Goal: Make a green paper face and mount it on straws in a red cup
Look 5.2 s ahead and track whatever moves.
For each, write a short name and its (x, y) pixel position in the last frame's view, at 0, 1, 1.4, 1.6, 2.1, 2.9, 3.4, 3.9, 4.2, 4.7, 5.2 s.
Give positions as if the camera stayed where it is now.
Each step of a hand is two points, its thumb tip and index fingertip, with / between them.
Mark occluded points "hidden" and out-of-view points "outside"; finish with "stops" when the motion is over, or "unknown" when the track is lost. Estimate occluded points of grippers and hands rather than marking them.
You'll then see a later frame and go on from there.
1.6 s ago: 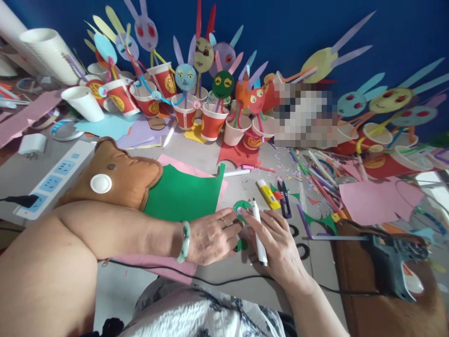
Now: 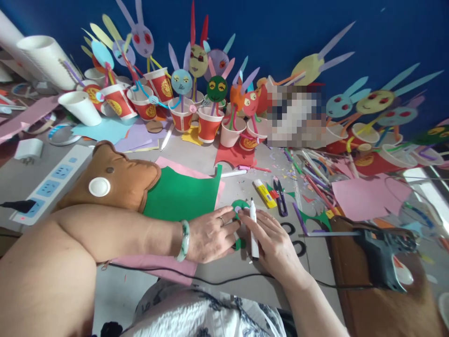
white marker pen with black end: (254, 229) (271, 236) (263, 235) (262, 234) (262, 233) (259, 233) (257, 231) (260, 232) (262, 232) (269, 233) (265, 230)
right hand: (254, 231)/(238, 215) (254, 224)/(256, 220) (250, 224)/(251, 222) (249, 223)/(251, 223) (250, 225)/(252, 222) (247, 225)/(248, 224) (247, 224)/(247, 223) (249, 223)/(251, 223) (251, 222)/(253, 224) (256, 222)/(259, 222) (255, 222)/(256, 222)

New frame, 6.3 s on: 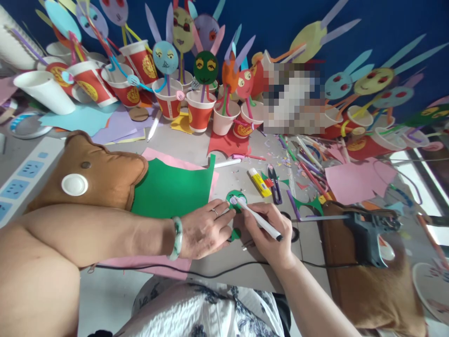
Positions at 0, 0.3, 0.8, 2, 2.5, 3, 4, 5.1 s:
white marker pen with black end: (260, 220) (256, 218) (258, 217) (269, 217) (268, 217) (268, 217) (278, 216) (257, 215)
right hand: (247, 213)/(248, 211) (245, 212)/(245, 210) (246, 210)/(247, 209) (254, 206)/(257, 208) (253, 207)/(256, 207) (253, 207)/(257, 208) (262, 209)/(269, 203) (247, 210)/(247, 208)

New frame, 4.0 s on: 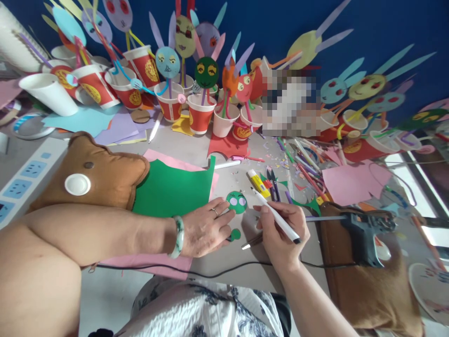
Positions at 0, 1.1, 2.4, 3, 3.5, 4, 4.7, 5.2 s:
white marker pen with black end: (276, 216) (257, 215) (268, 215) (274, 214) (268, 220) stops
right hand: (261, 209)/(268, 204) (246, 211)/(247, 208) (256, 207)/(257, 208) (261, 207)/(263, 201) (252, 212)/(255, 211) stops

